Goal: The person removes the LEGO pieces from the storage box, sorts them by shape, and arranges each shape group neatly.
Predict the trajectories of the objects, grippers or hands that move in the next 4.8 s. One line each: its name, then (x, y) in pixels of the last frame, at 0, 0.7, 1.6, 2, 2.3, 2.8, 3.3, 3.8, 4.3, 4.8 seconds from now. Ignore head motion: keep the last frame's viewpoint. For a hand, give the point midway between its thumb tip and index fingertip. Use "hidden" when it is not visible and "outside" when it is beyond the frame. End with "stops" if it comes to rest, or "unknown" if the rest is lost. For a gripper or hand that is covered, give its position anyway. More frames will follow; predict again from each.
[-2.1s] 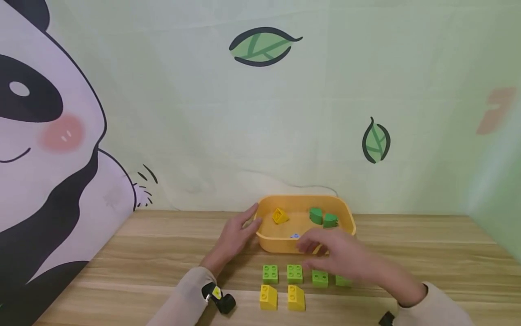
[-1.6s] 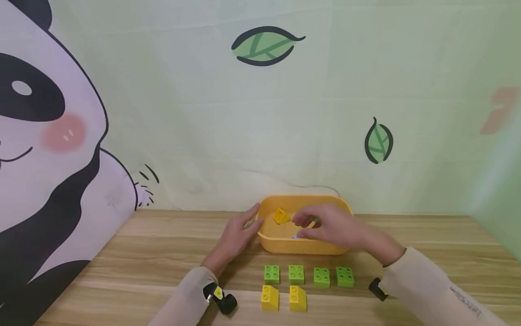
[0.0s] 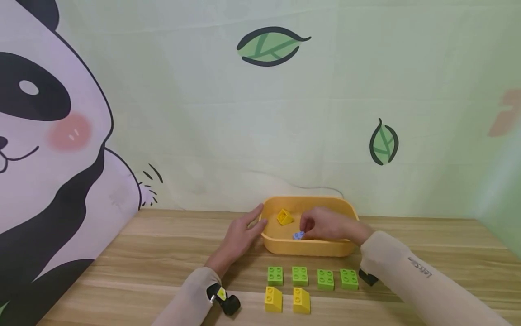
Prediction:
light blue square brick: (299, 235) (300, 233) (308, 227) (317, 229) (325, 234) (339, 240) (354, 251) (360, 260) (366, 269) (369, 276)
right hand: (295, 230) (293, 228) (302, 222) (311, 225) (318, 228) (330, 236) (344, 244) (350, 251) (355, 260) (359, 266)

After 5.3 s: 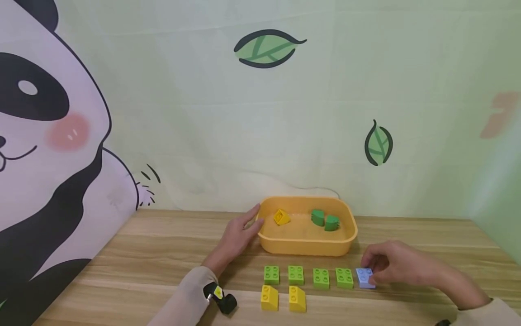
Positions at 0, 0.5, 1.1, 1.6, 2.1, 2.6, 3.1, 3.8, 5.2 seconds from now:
right hand: (356, 267) (356, 267) (352, 257) (347, 239) (335, 224) (328, 218) (320, 216) (315, 221) (315, 223)

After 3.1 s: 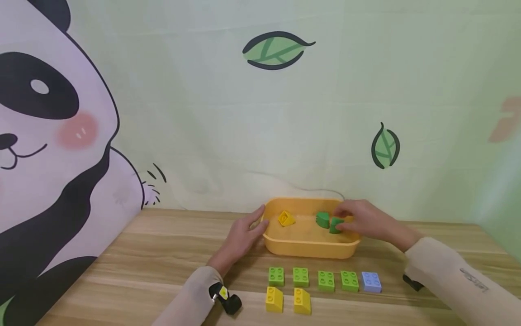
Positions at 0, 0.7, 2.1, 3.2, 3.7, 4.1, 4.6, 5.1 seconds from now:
dark green sloped brick: (336, 225) (335, 229) (330, 230) (334, 279) (334, 302) (334, 308) (334, 309) (333, 312)
right hand: (325, 218) (320, 223) (320, 225) (321, 270) (321, 291) (320, 296) (320, 293) (320, 299)

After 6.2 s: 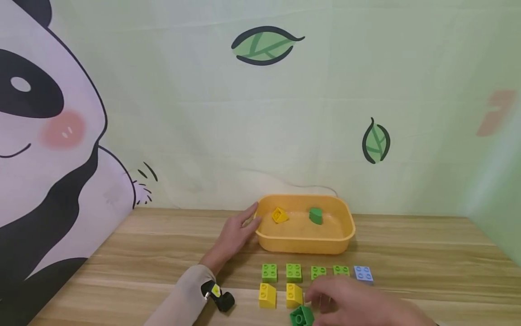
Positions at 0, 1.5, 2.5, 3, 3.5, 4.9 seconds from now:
dark green sloped brick: (302, 317) (332, 290) (320, 294) stops
right hand: (302, 302) (321, 284) (308, 286) (306, 289) (310, 287) (311, 218)

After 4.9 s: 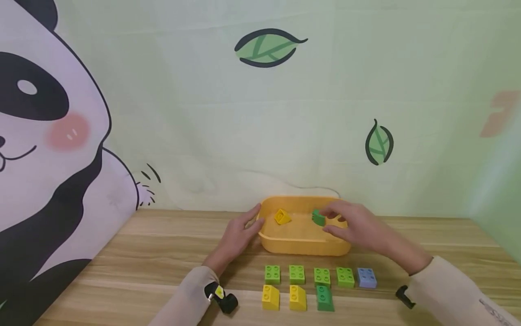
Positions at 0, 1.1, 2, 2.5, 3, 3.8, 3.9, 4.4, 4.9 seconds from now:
dark green sloped brick: (318, 217) (319, 218) (319, 222) (320, 221) (321, 216) (326, 218) (328, 222) (336, 238) (341, 254)
right hand: (314, 219) (310, 213) (309, 214) (308, 218) (308, 213) (314, 216) (315, 219) (325, 234) (328, 249)

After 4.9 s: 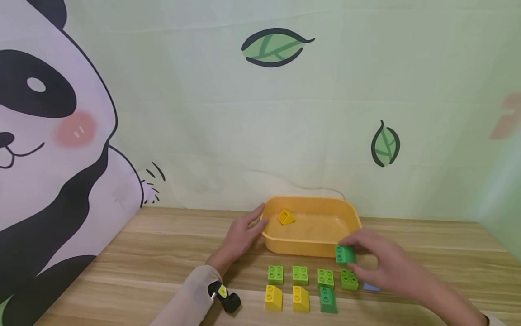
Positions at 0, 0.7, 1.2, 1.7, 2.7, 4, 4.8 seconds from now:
dark green sloped brick: (345, 255) (349, 274) (351, 281) (351, 294) (354, 302) stops
right hand: (332, 250) (338, 267) (340, 275) (343, 286) (343, 292) (330, 260) (303, 219)

